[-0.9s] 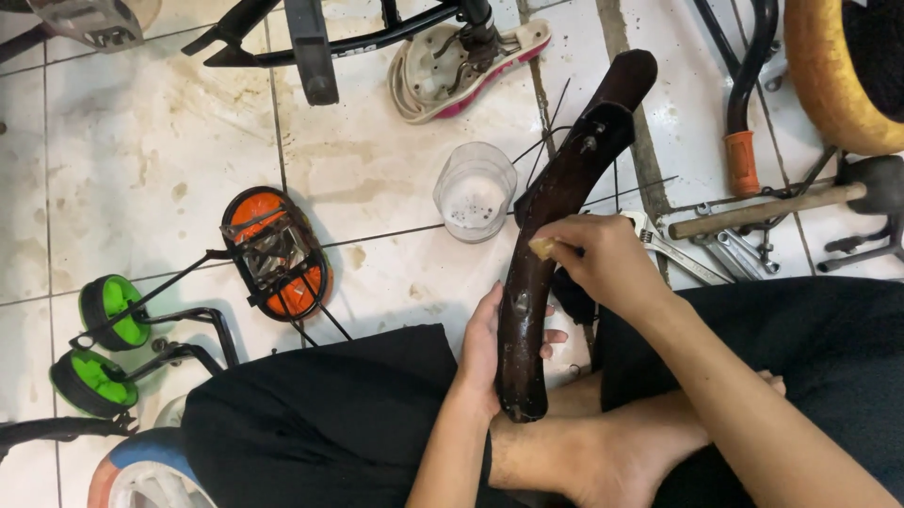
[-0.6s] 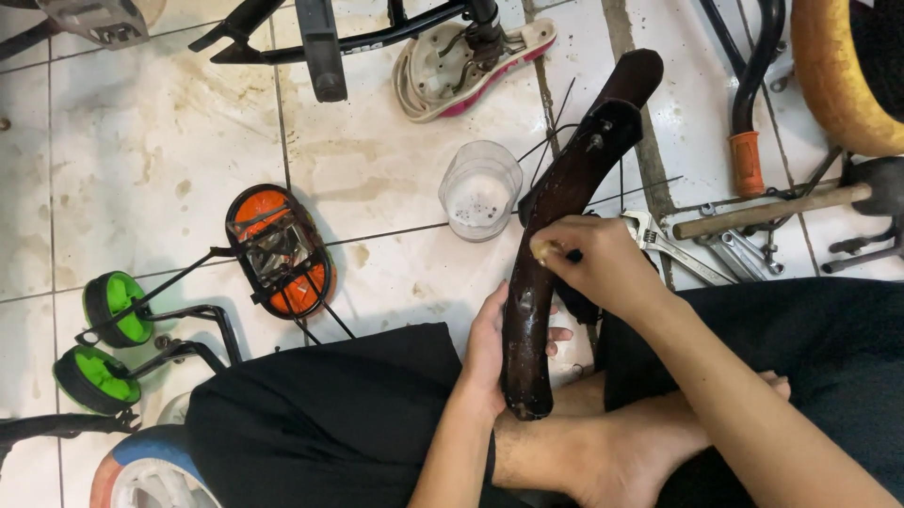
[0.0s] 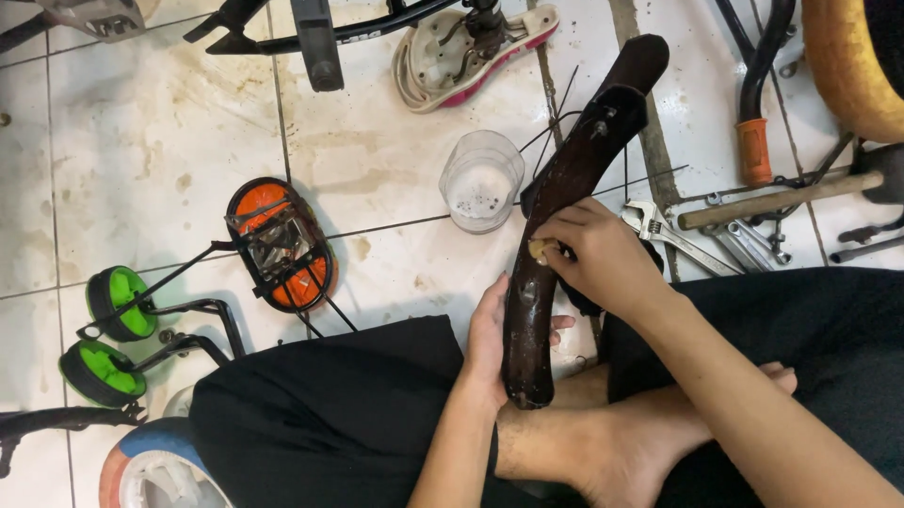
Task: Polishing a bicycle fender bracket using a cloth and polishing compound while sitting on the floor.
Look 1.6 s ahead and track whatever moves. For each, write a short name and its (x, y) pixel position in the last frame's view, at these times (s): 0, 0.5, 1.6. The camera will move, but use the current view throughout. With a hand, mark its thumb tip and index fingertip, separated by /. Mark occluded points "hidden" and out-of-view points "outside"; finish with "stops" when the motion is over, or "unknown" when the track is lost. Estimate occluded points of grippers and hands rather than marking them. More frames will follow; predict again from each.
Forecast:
small yellow polishing wad: (538, 248) (541, 241) (525, 281)
right hand: (550, 249)/(543, 244) (554, 242)/(546, 237) (549, 291)/(554, 290)

